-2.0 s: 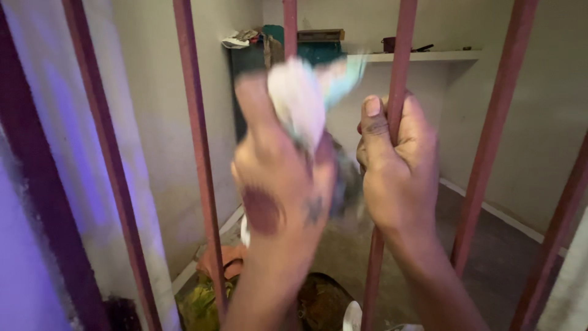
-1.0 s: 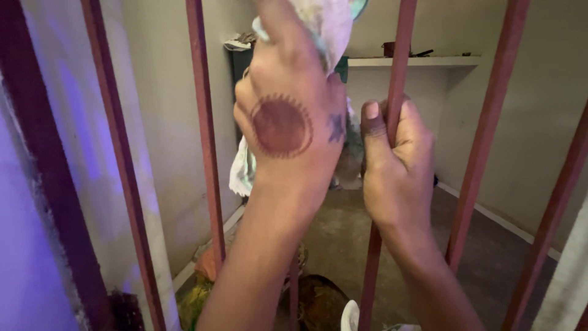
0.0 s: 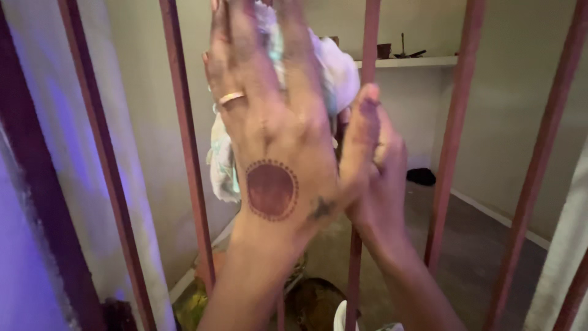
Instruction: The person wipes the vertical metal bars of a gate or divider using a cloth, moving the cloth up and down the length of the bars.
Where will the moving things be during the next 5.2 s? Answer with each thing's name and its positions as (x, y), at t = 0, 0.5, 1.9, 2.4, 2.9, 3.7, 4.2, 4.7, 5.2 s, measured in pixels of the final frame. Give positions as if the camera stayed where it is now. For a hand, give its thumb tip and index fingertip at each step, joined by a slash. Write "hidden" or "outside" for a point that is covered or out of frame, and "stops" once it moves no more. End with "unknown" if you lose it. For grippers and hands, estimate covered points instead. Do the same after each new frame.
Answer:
white and teal patterned cloth: (299, 78) (286, 50) (272, 88) (168, 125) (192, 190) (184, 91) (194, 125) (193, 160) (186, 128)
left hand: (344, 107)/(275, 16) (285, 59)/outside (289, 94)/(226, 50) (197, 116)/(127, 91) (201, 163)/(167, 150) (178, 72)/(153, 58) (185, 98)/(158, 86) (193, 143)/(163, 131) (180, 110)/(148, 98)
right hand: (354, 115)/(330, 117) (341, 112)/(339, 131) (343, 111)/(341, 133) (342, 108)/(342, 128) (338, 111)/(338, 133) stops

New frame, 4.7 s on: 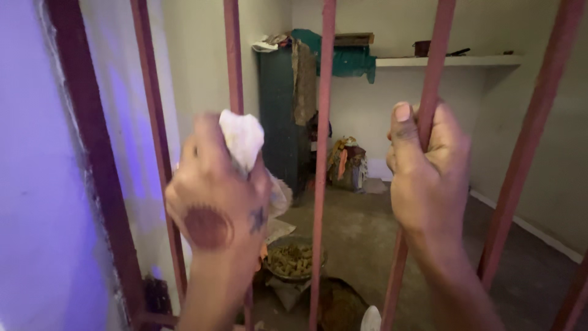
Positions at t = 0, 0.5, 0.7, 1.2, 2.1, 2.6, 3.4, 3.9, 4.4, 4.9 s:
white and teal patterned cloth: (243, 152) (240, 120) (248, 118) (242, 138) (242, 72) (247, 47) (252, 119) (242, 68) (234, 147) (428, 129)
left hand: (244, 134)/(219, 121) (235, 101)/(208, 88) (242, 100)/(214, 81) (239, 129)/(211, 109) (206, 47)/(182, 10) (220, 51)/(191, 12) (263, 79)/(253, 81) (251, 64)/(198, 24) (286, 120)/(210, 107) (438, 164)/(348, 56)
right hand: (400, 108)/(394, 129) (399, 111)/(396, 131) (400, 110)/(395, 128) (398, 107)/(391, 125) (398, 106)/(393, 127) (399, 107)/(392, 123) (398, 111)/(393, 129) (404, 109)/(398, 129) (401, 111)/(399, 136) (387, 133)/(437, 86)

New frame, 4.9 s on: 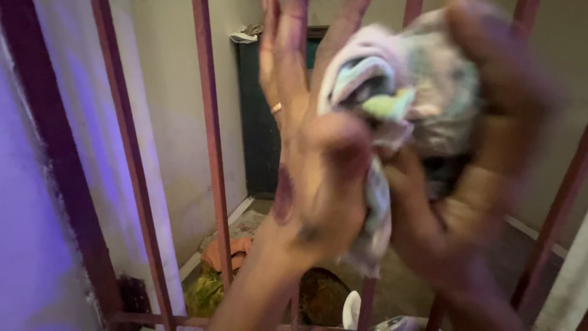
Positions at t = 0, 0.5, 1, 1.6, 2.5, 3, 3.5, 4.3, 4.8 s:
white and teal patterned cloth: (397, 106) (418, 117) (403, 108) (403, 115) (427, 186) (487, 150) (492, 125) (474, 184) (580, 159)
left hand: (403, 135)/(315, 28) (304, 39)/(310, 51) (310, 51)/(310, 60) (315, 54)/(309, 54) (343, 60)/(309, 53) (349, 62)/(301, 40) (416, 77)/(409, 68) (411, 84)/(419, 86) (449, 90)/(425, 80)
right hand: (360, 114)/(406, 66) (364, 156)/(389, 105) (365, 132)/(428, 62) (367, 121)/(413, 76) (409, 215)/(408, 155) (446, 173)/(457, 141) (477, 151)/(511, 113) (455, 190)/(492, 164) (548, 161)/outside

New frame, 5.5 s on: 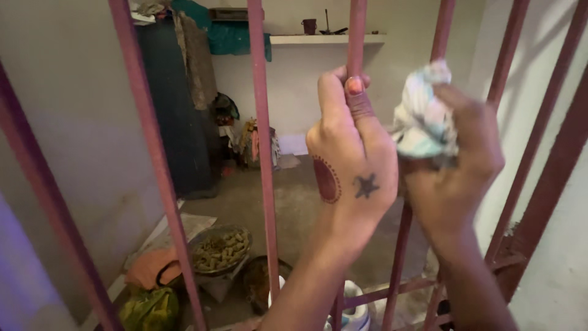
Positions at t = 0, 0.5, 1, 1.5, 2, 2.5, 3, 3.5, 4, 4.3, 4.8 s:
white and teal patterned cloth: (424, 115) (424, 82) (417, 135) (415, 204) (472, 142) (484, 105) (457, 196) (475, 153) (487, 134) (559, 80) (533, 142)
left hand: (354, 82)/(360, 80) (346, 88)/(359, 77) (348, 84)/(363, 78) (368, 88)/(358, 77) (386, 90)/(352, 71) (392, 92)/(358, 72) (390, 93)/(355, 74) (410, 107)/(356, 60) (449, 107)/(434, 120) (446, 103)/(433, 118) (449, 108)/(435, 116)
right hand: (412, 125)/(435, 96) (422, 98)/(431, 65) (413, 142)/(423, 113) (396, 203)/(421, 173) (465, 157)/(494, 123) (489, 119)/(497, 79) (449, 200)/(475, 169) (468, 153)/(492, 127) (484, 136)/(499, 109) (546, 110)/(587, 73) (520, 154)/(532, 123)

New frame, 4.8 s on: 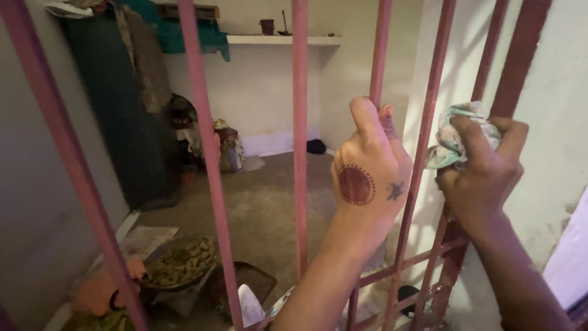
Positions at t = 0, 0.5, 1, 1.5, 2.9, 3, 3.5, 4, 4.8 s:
white and teal patterned cloth: (459, 138) (454, 137) (461, 89) (446, 162) (450, 165) (455, 138) (448, 161) (450, 148) (441, 166)
right hand: (450, 149)/(457, 121) (452, 149)/(462, 122) (473, 112)/(474, 79) (450, 161)/(458, 141) (449, 155)/(454, 151) (453, 137)/(464, 130) (449, 158)/(455, 148) (446, 158)/(454, 139) (444, 170)/(457, 152)

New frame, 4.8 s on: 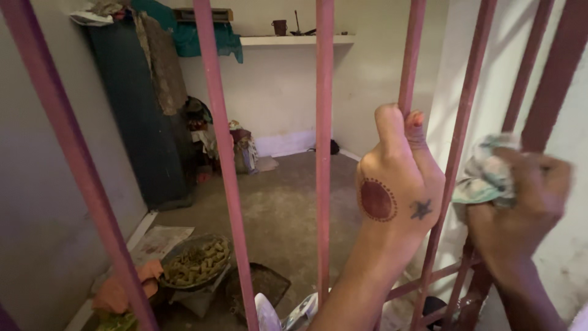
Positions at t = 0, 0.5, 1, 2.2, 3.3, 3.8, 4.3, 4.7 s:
white and teal patterned cloth: (484, 173) (456, 181) (462, 95) (459, 166) (434, 252) (465, 123) (483, 33) (457, 100)
left hand: (419, 113)/(409, 121) (421, 113)/(411, 124) (417, 114)/(412, 123) (415, 113)/(407, 119) (415, 115)/(411, 126) (434, 114)/(404, 85) (365, 56)/outside (344, 15)/outside
right hand: (488, 177)/(505, 157) (434, 176)/(452, 155) (453, 102)/(470, 78) (437, 176)/(455, 159) (415, 238)/(433, 218) (439, 122)/(470, 100) (468, 40)/(488, 8) (452, 106)/(471, 58)

